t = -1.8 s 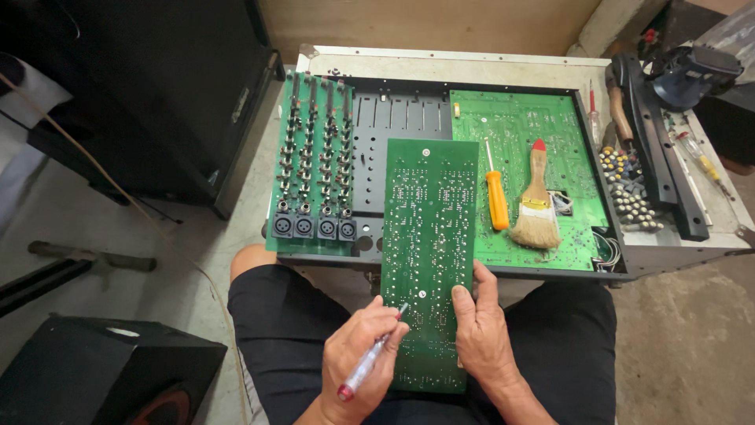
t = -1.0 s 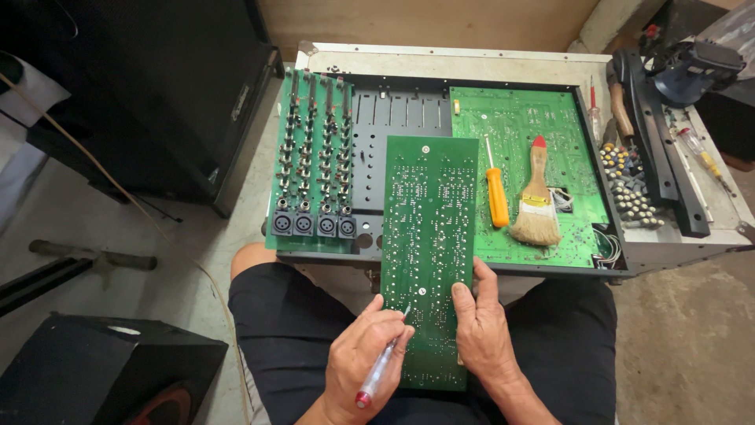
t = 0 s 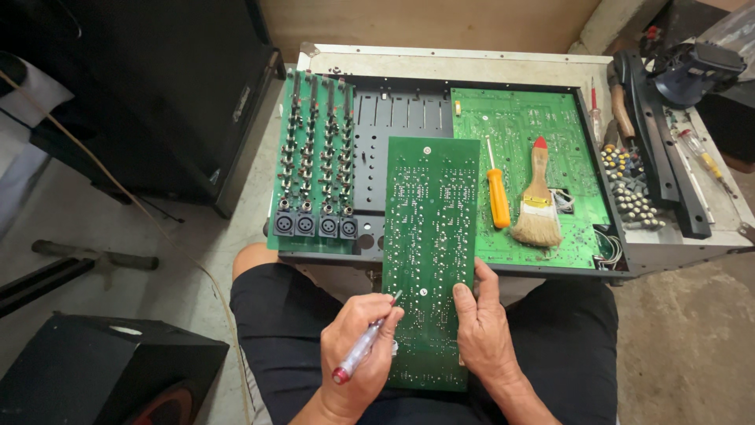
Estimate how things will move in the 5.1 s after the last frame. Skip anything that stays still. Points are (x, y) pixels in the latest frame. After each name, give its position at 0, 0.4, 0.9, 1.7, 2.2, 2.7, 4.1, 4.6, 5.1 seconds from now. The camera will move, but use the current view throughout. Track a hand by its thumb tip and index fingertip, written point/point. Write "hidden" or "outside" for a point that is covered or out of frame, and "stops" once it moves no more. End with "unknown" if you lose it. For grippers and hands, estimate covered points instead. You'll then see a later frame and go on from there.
clear tester screwdriver with red cap: (367, 339) (378, 351) (379, 353) (386, 357) (374, 345) (376, 344) (380, 355) (361, 343) (359, 344)
left hand: (402, 313)/(386, 307) (411, 322)/(396, 320) (412, 326)/(397, 324) (414, 328)/(401, 323) (405, 320)/(394, 316) (412, 329)/(400, 321) (409, 342)/(399, 325) (394, 330)/(386, 315) (391, 331)/(384, 316)

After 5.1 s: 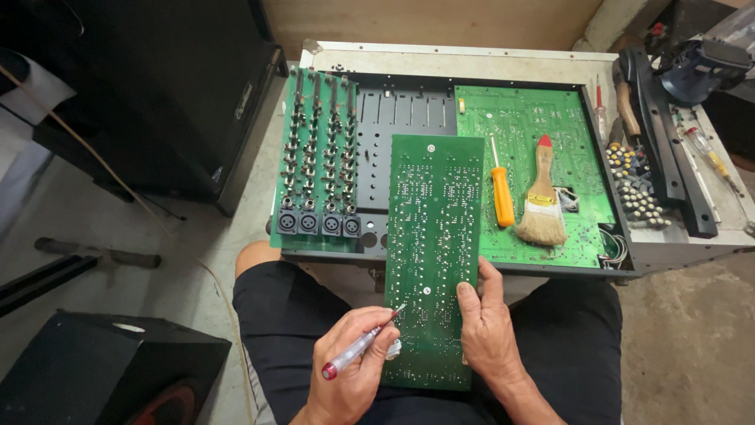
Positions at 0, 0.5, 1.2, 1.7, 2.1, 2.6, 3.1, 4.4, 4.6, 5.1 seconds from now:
clear tester screwdriver with red cap: (362, 342) (368, 345) (385, 363) (394, 364) (401, 369) (391, 364) (395, 363) (383, 363) (385, 363) (379, 350)
left hand: (394, 330)/(387, 315) (400, 329)/(388, 311) (419, 346)/(401, 327) (424, 348)/(408, 329) (426, 348)/(413, 327) (424, 348)/(407, 330) (424, 346)/(410, 330) (406, 347)/(400, 329) (407, 348)/(402, 331) (409, 340)/(397, 322)

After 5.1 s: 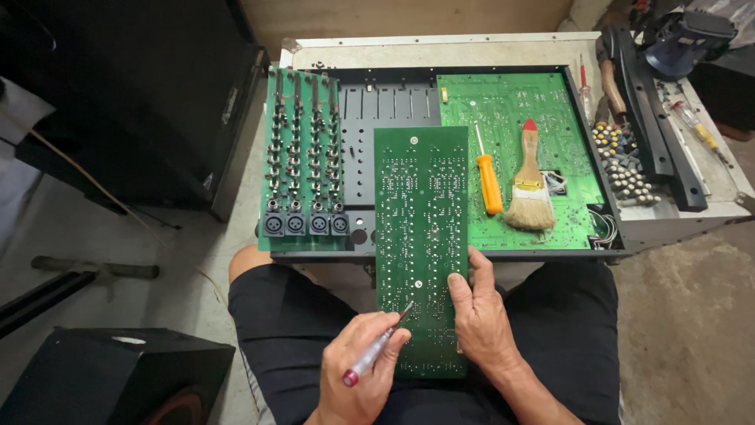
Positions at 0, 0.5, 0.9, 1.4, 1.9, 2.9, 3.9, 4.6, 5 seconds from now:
clear tester screwdriver with red cap: (377, 346) (375, 342) (374, 343) (380, 345) (375, 344) (402, 376) (408, 375) (402, 368) (402, 364)
left hand: (406, 334)/(394, 317) (403, 329)/(391, 315) (403, 329)/(393, 316) (407, 330)/(396, 317) (401, 329)/(393, 316) (408, 367)/(414, 340) (424, 357)/(417, 335) (421, 347)/(414, 330) (420, 345)/(414, 327)

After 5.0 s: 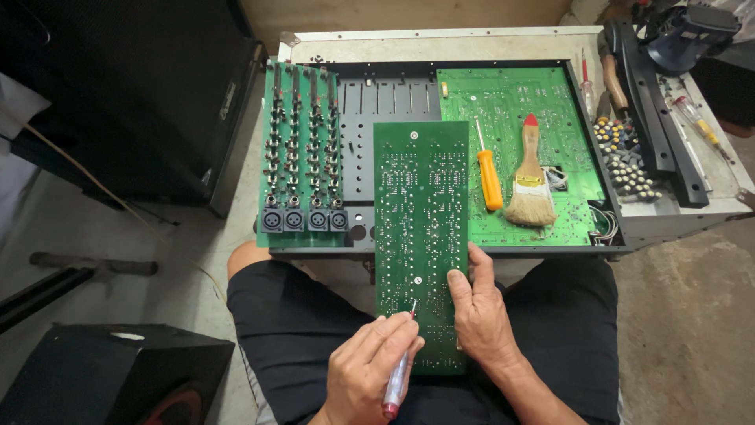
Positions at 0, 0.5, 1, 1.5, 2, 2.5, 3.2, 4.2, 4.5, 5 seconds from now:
clear tester screwdriver with red cap: (401, 360) (390, 361) (388, 354) (397, 364) (396, 363) (386, 356) (391, 364) (385, 358) (388, 357) (360, 341)
left hand: (419, 342)/(413, 323) (414, 344)/(404, 328) (410, 343)/(401, 327) (412, 345)/(412, 330) (410, 344)/(414, 329) (411, 339)/(406, 321) (411, 346)/(413, 332) (408, 340)/(407, 325) (408, 338)/(407, 323) (394, 327)/(388, 309)

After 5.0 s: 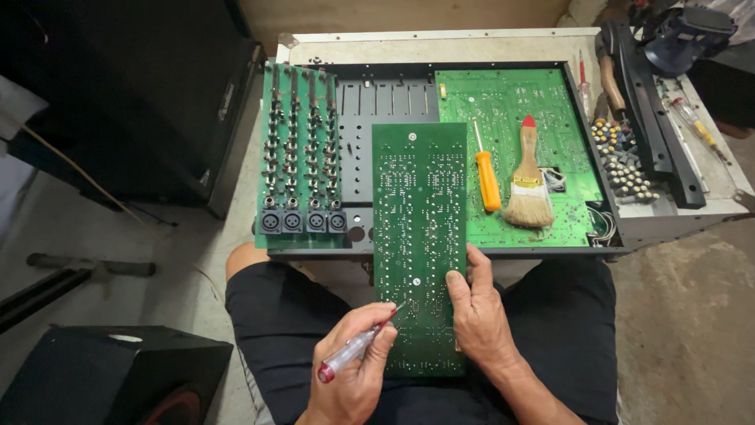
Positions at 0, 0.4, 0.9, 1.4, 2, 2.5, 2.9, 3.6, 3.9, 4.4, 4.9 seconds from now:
long green circuit board with solder points: (420, 249) (425, 251) (426, 251) (427, 251) (427, 251) (425, 251) (427, 251) (430, 254) (431, 261) (428, 263) (425, 262)

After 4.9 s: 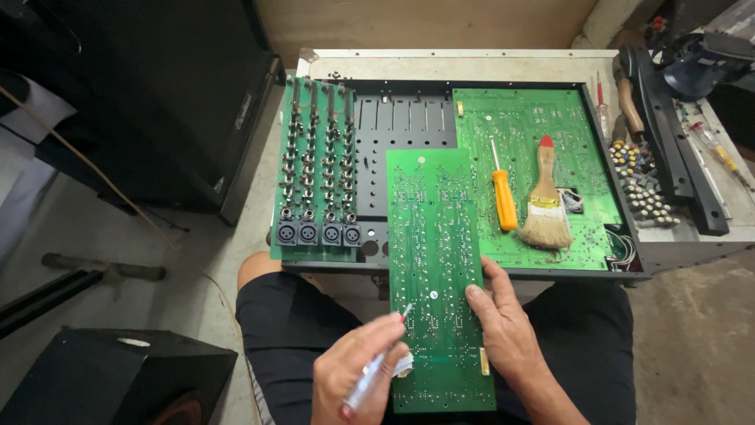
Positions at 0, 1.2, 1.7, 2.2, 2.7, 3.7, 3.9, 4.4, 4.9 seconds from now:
clear tester screwdriver with red cap: (374, 364) (380, 361) (373, 369) (387, 364) (394, 373) (399, 372) (404, 372) (388, 375) (393, 384)
left hand: (405, 344)/(396, 324) (408, 340)/(400, 322) (406, 351)/(395, 333) (420, 351)/(407, 336) (424, 355)/(414, 341) (425, 355)/(418, 339) (429, 355)/(422, 340) (422, 359)/(409, 343) (420, 364)/(412, 353)

